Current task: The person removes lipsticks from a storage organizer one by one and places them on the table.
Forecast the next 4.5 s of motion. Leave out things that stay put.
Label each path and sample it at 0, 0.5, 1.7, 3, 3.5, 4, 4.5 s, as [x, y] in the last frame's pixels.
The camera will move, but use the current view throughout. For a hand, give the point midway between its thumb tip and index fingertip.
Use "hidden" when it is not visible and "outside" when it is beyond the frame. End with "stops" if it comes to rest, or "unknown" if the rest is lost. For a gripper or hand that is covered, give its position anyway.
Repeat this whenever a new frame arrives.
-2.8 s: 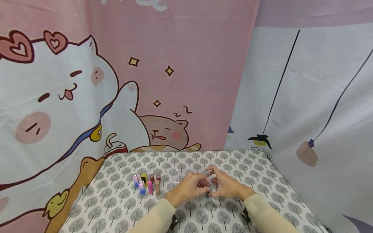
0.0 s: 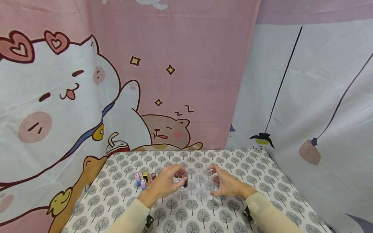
black lipstick: [185, 183] [177, 182] [161, 182] [145, 179] [139, 179] [136, 181] [136, 184]
left hand: [190, 177] [182, 178] [164, 176] [147, 173] [141, 173] [138, 175] [139, 180]

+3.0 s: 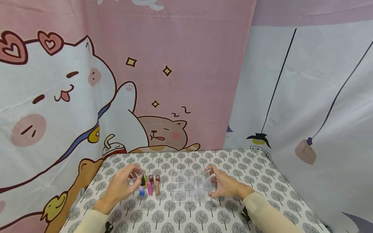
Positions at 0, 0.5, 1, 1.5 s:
black lipstick: [143, 181] [136, 181] [133, 183] [133, 187]
left hand: [144, 175] [138, 175] [135, 177] [136, 183]

